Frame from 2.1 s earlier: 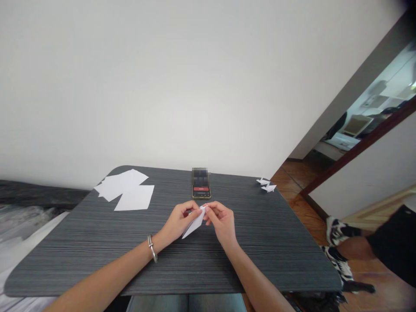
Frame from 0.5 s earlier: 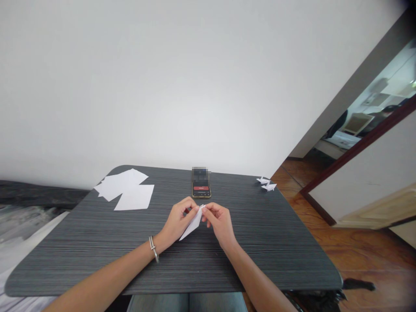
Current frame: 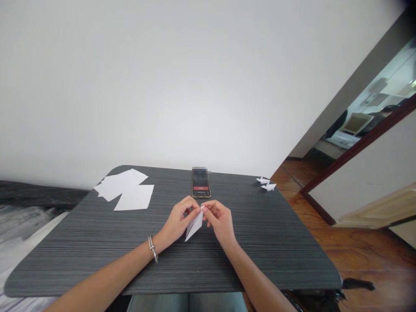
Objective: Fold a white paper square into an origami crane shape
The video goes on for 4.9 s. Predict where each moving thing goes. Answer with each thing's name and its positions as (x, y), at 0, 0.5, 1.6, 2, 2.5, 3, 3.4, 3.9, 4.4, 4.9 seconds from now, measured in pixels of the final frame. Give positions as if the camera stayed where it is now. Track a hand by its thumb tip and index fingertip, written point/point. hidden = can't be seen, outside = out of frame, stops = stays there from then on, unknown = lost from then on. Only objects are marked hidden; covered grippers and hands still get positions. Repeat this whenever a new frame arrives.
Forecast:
folded white origami paper: (195, 224) (193, 226) (196, 216) (201, 220) (198, 223) (197, 217) (199, 213) (200, 209) (200, 221) (199, 219)
left hand: (200, 208)/(200, 217) (201, 208)/(200, 216) (195, 202)/(196, 196) (197, 214)/(198, 210) (196, 216)/(188, 217) (196, 213)/(188, 215) (193, 201)/(192, 193) (200, 209)/(195, 214) (202, 213)/(195, 221) (204, 215)/(201, 217)
right hand: (203, 208)/(202, 207) (202, 208)/(202, 210) (197, 211)/(199, 219) (199, 211)/(202, 218) (197, 213)/(198, 221) (194, 216)/(195, 218) (198, 211)/(200, 216) (201, 210)/(201, 213) (201, 209)/(203, 217) (202, 208)/(202, 213)

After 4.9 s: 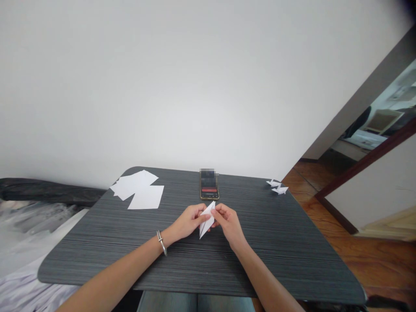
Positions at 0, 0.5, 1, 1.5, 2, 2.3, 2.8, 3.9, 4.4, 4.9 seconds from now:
folded white origami paper: (207, 220) (205, 224) (205, 224) (204, 225) (205, 225) (204, 225) (206, 224) (215, 212) (216, 210) (214, 213)
left hand: (213, 216)/(210, 218) (213, 221)/(211, 228) (212, 214)/(212, 225) (213, 214)/(212, 227) (214, 215)/(212, 227) (213, 213)/(210, 226) (212, 211)/(214, 226) (215, 225)/(216, 222) (213, 220)/(210, 224) (215, 223)/(216, 226)
right hand: (210, 210)/(210, 214) (212, 210)/(210, 212) (213, 209)/(211, 213) (210, 211)/(211, 216) (214, 207)/(212, 218) (211, 210)/(211, 215) (216, 206)/(214, 215) (220, 203)/(219, 212) (219, 204)/(217, 208) (213, 208)/(211, 211)

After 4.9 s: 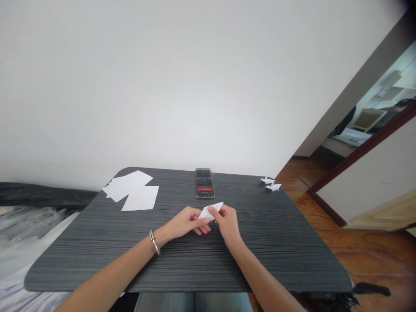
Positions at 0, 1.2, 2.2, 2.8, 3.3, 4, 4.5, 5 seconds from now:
folded white origami paper: (209, 212) (205, 213) (206, 215) (204, 214) (204, 214) (208, 211) (212, 206) (213, 205)
left hand: (210, 222)/(211, 225) (211, 219)/(210, 225) (212, 224)/(210, 229) (214, 222)/(212, 226) (214, 223)/(211, 228) (211, 218)/(212, 223) (209, 212)/(210, 220) (205, 209)/(205, 211)
right hand: (209, 207)/(207, 211) (212, 204)/(211, 213) (218, 203)/(212, 206) (215, 203)/(211, 215) (209, 207)/(211, 218) (212, 204)/(210, 210) (214, 203)/(212, 204) (211, 204)/(209, 206)

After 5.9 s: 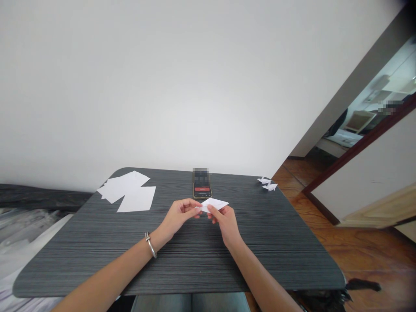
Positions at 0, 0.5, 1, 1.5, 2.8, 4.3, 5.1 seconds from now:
folded white origami paper: (213, 205) (212, 205) (213, 205) (205, 210) (210, 210) (201, 211) (198, 215)
left hand: (202, 210)/(203, 208) (202, 211)/(202, 209) (202, 211)/(203, 202) (204, 214)/(198, 219) (203, 212)/(202, 220) (202, 208)/(197, 212) (199, 208)/(195, 213)
right hand: (208, 206)/(206, 206) (207, 206)/(207, 207) (211, 204)/(209, 206) (207, 206)/(204, 209) (211, 204)/(211, 210) (199, 213)/(199, 221) (194, 218)/(194, 224)

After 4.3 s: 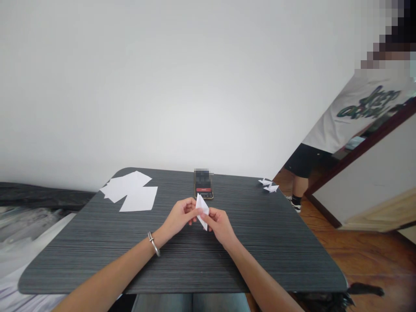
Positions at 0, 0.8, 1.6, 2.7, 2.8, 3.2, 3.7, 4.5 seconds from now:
folded white origami paper: (202, 211) (199, 215) (196, 219) (203, 215) (203, 216) (204, 216) (203, 212) (206, 211)
left hand: (203, 209)/(199, 212) (201, 208)/(196, 214) (197, 202)/(194, 206) (201, 208)/(201, 210) (200, 206)/(201, 210) (204, 212)/(202, 208) (200, 205)/(200, 204) (204, 211)/(205, 203)
right hand: (200, 214)/(200, 222) (196, 219)/(196, 224) (193, 222)/(194, 228) (206, 208)/(207, 208) (206, 209)/(208, 207) (207, 208)/(208, 207) (207, 208)/(209, 209) (211, 205)/(213, 208)

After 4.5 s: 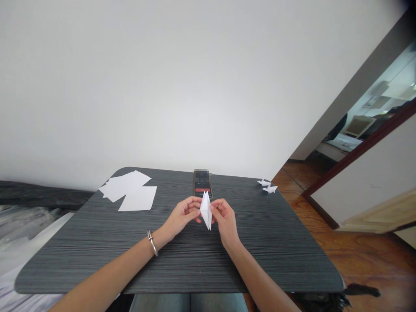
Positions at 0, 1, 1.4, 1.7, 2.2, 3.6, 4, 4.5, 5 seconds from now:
left hand: (204, 211)/(205, 203) (200, 212)/(196, 213) (201, 210)/(198, 213) (201, 209)/(199, 214) (201, 209)/(199, 214) (197, 202)/(198, 212) (199, 206)/(198, 210) (200, 205)/(199, 210) (200, 206)/(197, 204)
right hand: (211, 205)/(212, 208) (201, 215)/(199, 211) (205, 212)/(201, 210) (206, 210)/(204, 213) (204, 211)/(205, 216) (205, 209)/(207, 212) (208, 206)/(204, 212) (205, 210)/(204, 210) (204, 209)/(203, 210)

